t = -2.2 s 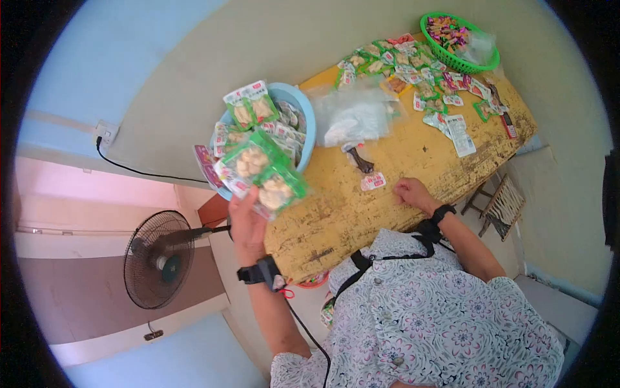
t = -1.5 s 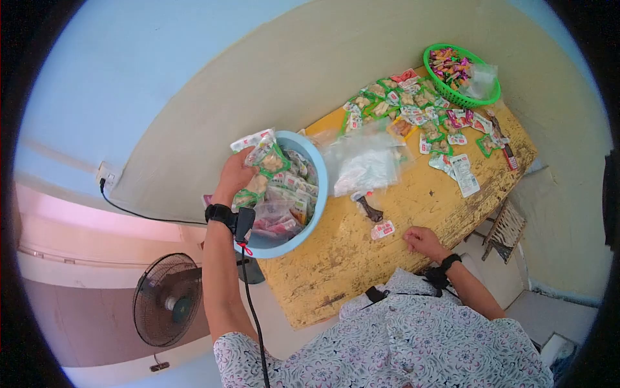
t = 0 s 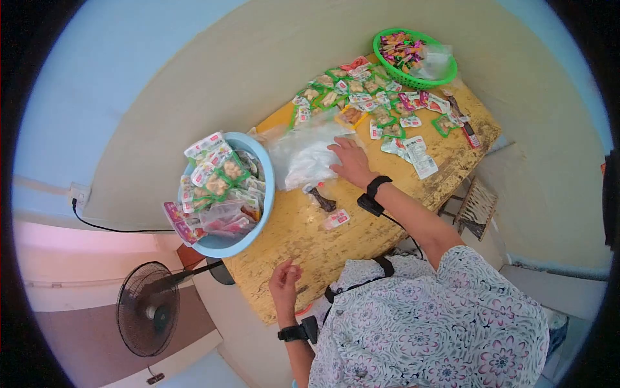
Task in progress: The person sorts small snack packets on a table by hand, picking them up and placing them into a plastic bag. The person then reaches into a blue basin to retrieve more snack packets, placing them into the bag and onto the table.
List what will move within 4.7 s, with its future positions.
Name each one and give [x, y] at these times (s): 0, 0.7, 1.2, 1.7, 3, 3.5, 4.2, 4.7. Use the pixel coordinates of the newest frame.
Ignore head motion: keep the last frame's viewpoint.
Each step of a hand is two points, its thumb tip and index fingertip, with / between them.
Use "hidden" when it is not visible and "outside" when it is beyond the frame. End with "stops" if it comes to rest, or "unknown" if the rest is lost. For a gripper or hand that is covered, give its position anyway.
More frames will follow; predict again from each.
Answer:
single clear plastic bag: [315, 155] [318, 159] [326, 214] [314, 245] [312, 242] [309, 245] [302, 250] [266, 306]
left hand: [292, 268]/[291, 262] [315, 247]/[317, 241] [309, 237]/[307, 229] [294, 260]/[295, 248] [311, 250]/[312, 250] [310, 256]/[308, 257] [291, 261]/[289, 261] [271, 288]/[263, 286]
right hand: [334, 162]/[333, 150] [336, 176]/[336, 175] [327, 259]/[324, 258] [325, 220]/[320, 210] [318, 259]/[315, 251] [310, 253]/[308, 249] [312, 243]/[315, 242] [274, 287]/[276, 289]

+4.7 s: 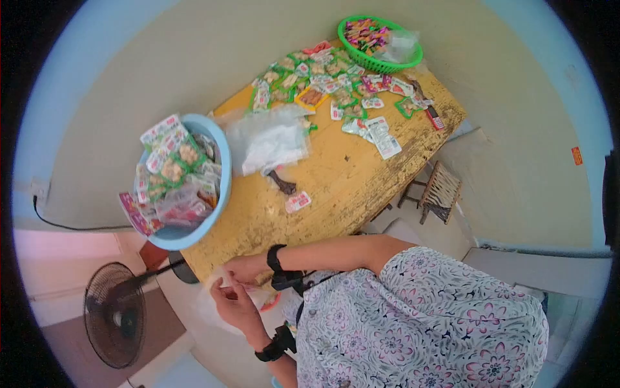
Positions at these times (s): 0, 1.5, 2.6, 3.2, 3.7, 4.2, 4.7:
single clear plastic bag: [231, 303] [272, 243] [273, 239] [275, 238] [276, 240] [271, 240] [266, 241]
orange snack packet: [310, 98] [310, 98] [310, 98] [310, 98] [314, 145] [321, 184] [314, 188]
green snack packet: hidden hidden hidden hidden [329, 102] [329, 126] [329, 126]
green snack packet: hidden hidden hidden hidden [316, 109] [319, 137] [315, 137]
green snack packet: hidden hidden hidden hidden [363, 131] [363, 147] [356, 150]
left hand: [234, 282]/[224, 281] [276, 235]/[275, 237] stops
right hand: [237, 282]/[240, 283] [383, 143]/[390, 129] [355, 84]/[356, 72] [313, 79]/[318, 64] [314, 132]/[309, 110] [328, 162]/[316, 140] [270, 183]/[261, 173]

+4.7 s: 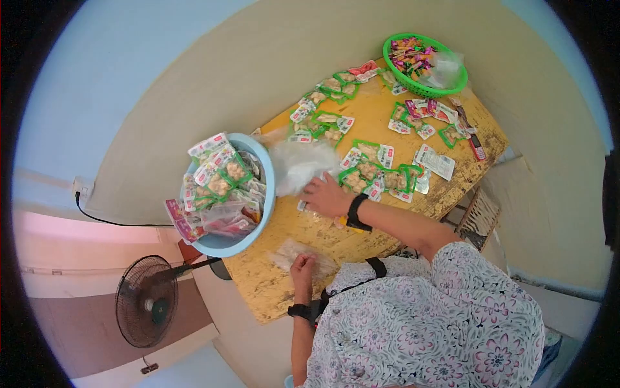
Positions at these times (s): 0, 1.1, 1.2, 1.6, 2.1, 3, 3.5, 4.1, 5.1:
single clear plastic bag: [302, 259] [301, 258] [300, 258] [299, 264] [303, 266] [301, 254] [297, 258] [302, 260] [295, 277]
stack of clear plastic bags: [304, 165] [292, 135] stops
green snack packet: [356, 179] [356, 179] [356, 179] [357, 187] [329, 229] [322, 248] [323, 252] [323, 253] [298, 271]
left hand: [313, 257]/[314, 258] [312, 256]/[313, 258] [313, 257]/[314, 258] [306, 262]/[308, 262] [312, 265]/[313, 266] [318, 256]/[318, 257] [308, 256]/[311, 257] [313, 260]/[316, 260] [278, 287]/[280, 284]
right hand: [311, 206]/[303, 196] [372, 172]/[371, 166] [366, 187]/[369, 177] [360, 201]/[364, 181] [338, 245]/[331, 222] [327, 245]/[327, 240] [329, 249]/[326, 246] [329, 252]/[326, 247] [308, 273]/[313, 265]

